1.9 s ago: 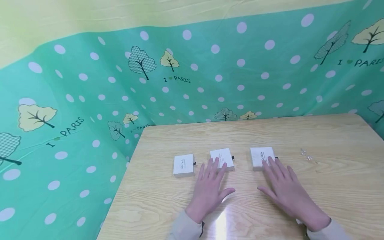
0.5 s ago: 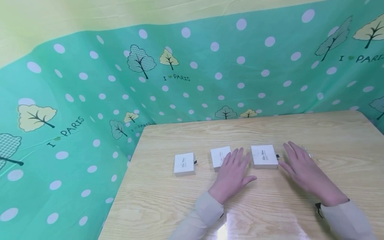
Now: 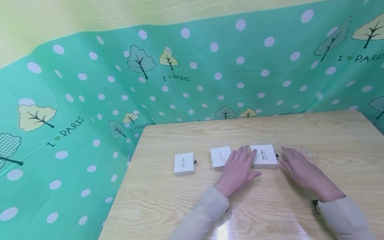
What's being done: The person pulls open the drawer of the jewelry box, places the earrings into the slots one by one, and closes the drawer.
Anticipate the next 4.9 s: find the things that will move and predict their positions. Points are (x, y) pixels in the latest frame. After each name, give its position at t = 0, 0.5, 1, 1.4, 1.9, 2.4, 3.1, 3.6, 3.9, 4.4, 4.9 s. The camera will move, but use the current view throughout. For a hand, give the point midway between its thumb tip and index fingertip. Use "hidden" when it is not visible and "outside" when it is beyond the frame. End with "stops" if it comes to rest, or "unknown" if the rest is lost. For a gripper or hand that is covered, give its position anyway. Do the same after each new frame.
white jewelry box with sliding drawer: (263, 156) (263, 156) (265, 156) (266, 156) (266, 156) (266, 156) (266, 161) (262, 164) (259, 167) (256, 173) (253, 178)
left hand: (258, 161) (262, 159) (265, 159) (264, 158) (265, 159) (264, 160) (265, 164) (260, 168) (257, 171) (254, 176) (250, 182)
right hand: (280, 154) (277, 156) (276, 158) (276, 157) (275, 157) (275, 158) (276, 164) (272, 168) (269, 170) (265, 176) (260, 180)

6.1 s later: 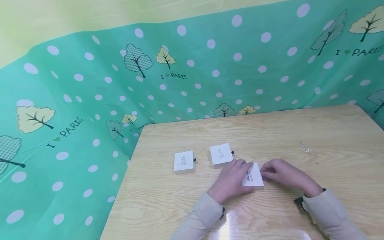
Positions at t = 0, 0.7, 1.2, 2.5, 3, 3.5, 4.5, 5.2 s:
white jewelry box with sliding drawer: (251, 175) (251, 175) (253, 175) (261, 175) stops
right hand: (259, 177) (262, 177) (266, 177) (285, 176) (284, 175) (288, 166) (300, 146) (302, 144)

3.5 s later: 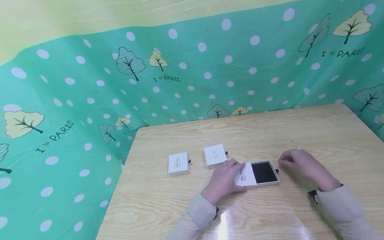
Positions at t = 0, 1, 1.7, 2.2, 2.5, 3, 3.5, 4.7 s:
small silver earring: (294, 145) hidden hidden hidden hidden hidden (293, 143) (286, 145)
right hand: (279, 164) (291, 145) (292, 143) (294, 143) (293, 144) (292, 144) (294, 142) (285, 146)

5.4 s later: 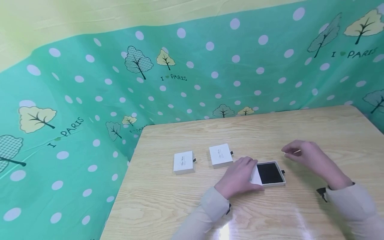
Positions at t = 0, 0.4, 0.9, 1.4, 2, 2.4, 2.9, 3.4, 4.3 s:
small silver earring: (285, 154) (278, 160) (272, 164) (268, 168) hidden hidden hidden hidden (272, 170)
right hand: (284, 155) (279, 161) (272, 165) (267, 171) (270, 172) (271, 172) (269, 173) (270, 173) (276, 165)

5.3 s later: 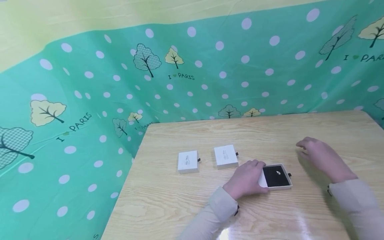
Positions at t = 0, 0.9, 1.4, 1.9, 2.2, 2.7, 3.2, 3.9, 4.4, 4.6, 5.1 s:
small silver earring: hidden hidden hidden hidden (306, 147) hidden hidden (295, 146) (289, 151) (286, 153) (280, 158)
right hand: (299, 150) (307, 149) (309, 149) (308, 149) (309, 149) (306, 149) (301, 147) (295, 147) (290, 151) (287, 154) (281, 159)

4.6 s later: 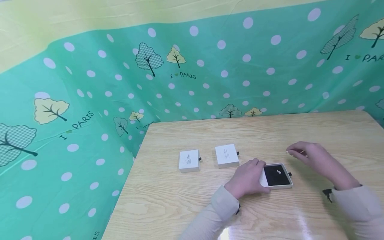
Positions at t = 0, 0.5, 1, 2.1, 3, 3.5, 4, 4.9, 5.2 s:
small silver earring: (287, 153) (281, 158) (275, 165) (268, 171) stops
right hand: (288, 153) (282, 158) (276, 167) (267, 174) (268, 174) (268, 173) (267, 170) (286, 170) (288, 175)

